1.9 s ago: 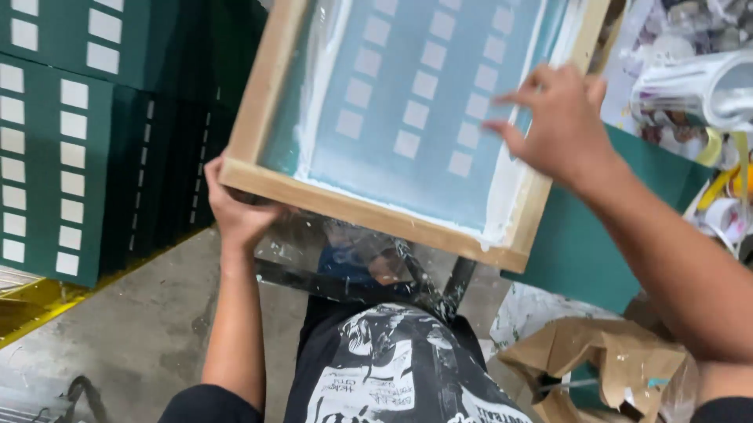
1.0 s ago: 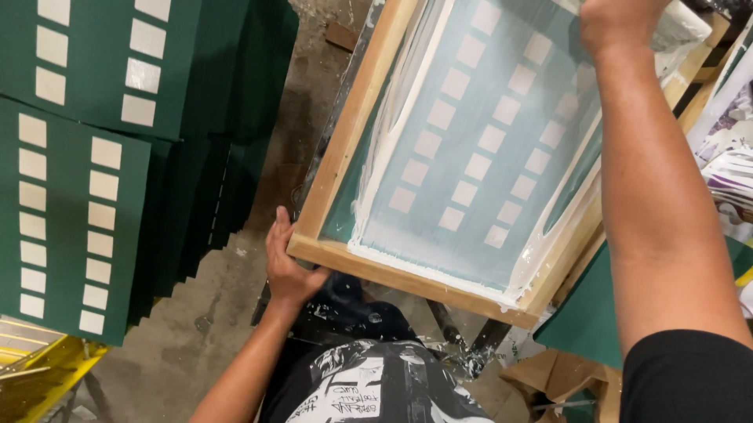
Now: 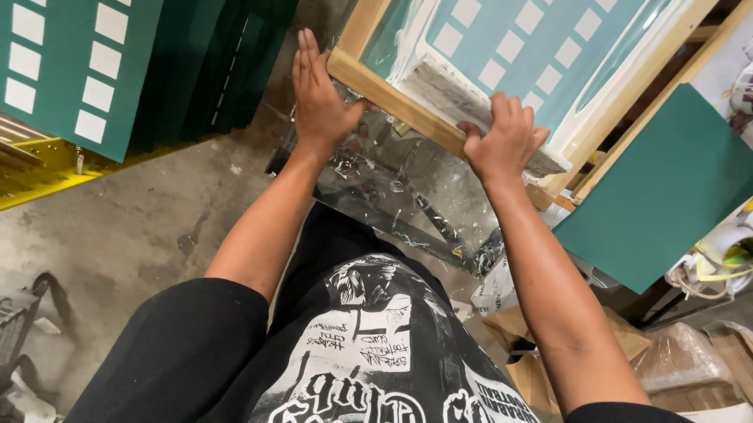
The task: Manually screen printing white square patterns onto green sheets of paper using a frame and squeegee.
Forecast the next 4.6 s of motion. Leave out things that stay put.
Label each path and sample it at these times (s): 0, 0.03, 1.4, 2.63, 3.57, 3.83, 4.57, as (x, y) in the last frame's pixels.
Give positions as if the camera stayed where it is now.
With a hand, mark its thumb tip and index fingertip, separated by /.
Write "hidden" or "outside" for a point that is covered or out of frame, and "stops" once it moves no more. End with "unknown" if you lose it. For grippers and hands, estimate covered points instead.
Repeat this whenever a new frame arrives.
wooden screen printing frame: (524, 29) (521, 31) outside hidden (566, 44) (517, 40) (749, 218)
ink-covered squeegee: (485, 114) (487, 112) outside hidden hidden hidden hidden
green paper sheet: (659, 188) (659, 188) (659, 188) (576, 165) (369, 60) (348, 56) hidden
left hand: (378, 104)/(323, 49) (379, 104)/(323, 50) (375, 81)/(312, 17) (506, 164)/(498, 158) (450, 141)/(465, 69) (446, 125)/(465, 89) unknown
right hand: (464, 124)/(489, 104) (466, 123)/(491, 104) outside (682, 197)/(708, 218) (743, 283)/(721, 269) outside/(743, 251) (711, 237)/(751, 230)

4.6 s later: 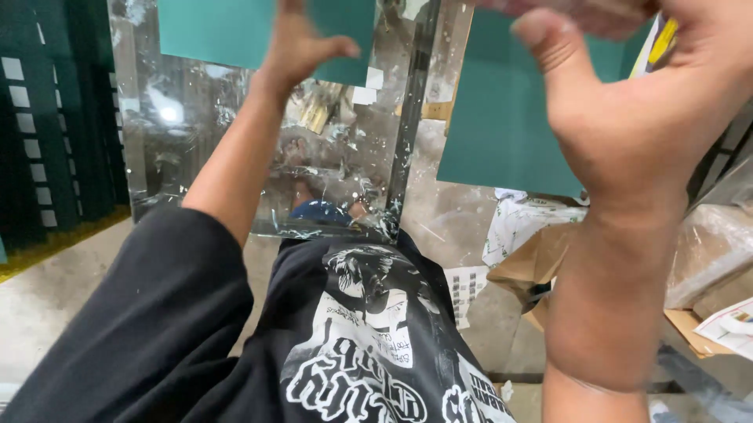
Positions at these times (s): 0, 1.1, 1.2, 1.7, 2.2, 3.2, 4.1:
wooden screen printing frame: (576, 12) outside outside outside outside outside outside
ink-covered squeegee: hidden outside outside outside (417, 64) outside outside
right hand: (555, 55)/(587, 24) outside outside outside (432, 77)/(421, 59) outside outside

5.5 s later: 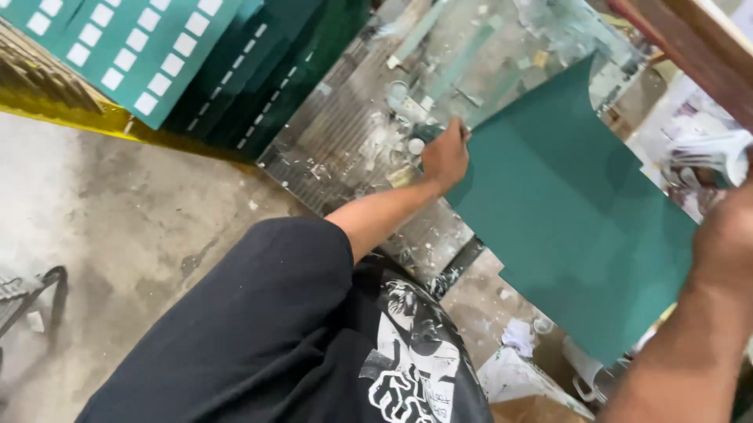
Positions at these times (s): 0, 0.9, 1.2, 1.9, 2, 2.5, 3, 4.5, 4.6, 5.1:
wooden screen printing frame: (700, 47) (498, 21) (510, 20) outside outside (530, 2) outside (523, 23) (534, 18) outside
ink-covered squeegee: hidden hidden hidden hidden hidden outside outside (483, 63) (507, 30) outside
left hand: (465, 134)/(462, 132) (459, 137)/(467, 121) (460, 146)/(474, 128) outside outside (364, 83)/(338, 13) (372, 71)/(346, 15) (378, 91)/(347, 43) (380, 90)/(348, 42) (387, 84)/(362, 37)
right hand: (725, 157)/(715, 141) outside/(730, 167) outside/(749, 149) (586, 148)/(630, 119) (544, 173)/(576, 145) outside outside (475, 112)/(503, 95) (498, 88)/(525, 67) outside

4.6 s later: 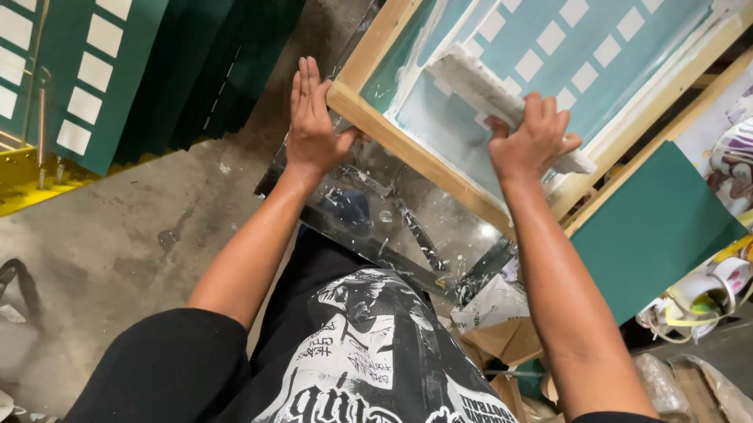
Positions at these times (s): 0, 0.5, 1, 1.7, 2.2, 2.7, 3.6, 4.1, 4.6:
wooden screen printing frame: (535, 59) (575, 4) outside (670, 31) hidden hidden (561, 122) (540, 128) (718, 281)
ink-covered squeegee: (508, 108) outside outside outside hidden hidden hidden hidden hidden
green paper sheet: (653, 229) (653, 229) (653, 229) (653, 229) (561, 247) (550, 234) (374, 84) (400, 88) (424, 88)
left hand: (363, 126)/(323, 77) (371, 122)/(340, 77) (382, 123)/(350, 77) outside (526, 229)/(510, 204) (495, 198)/(493, 190) (441, 128)/(449, 67) (453, 174)/(493, 118) (471, 168)/(509, 85)
right hand: (490, 120)/(520, 102) outside outside (699, 298)/outside (746, 274)/outside (749, 255)/outside (714, 348)/(678, 331) (725, 349)/(686, 337) (732, 339)/outside

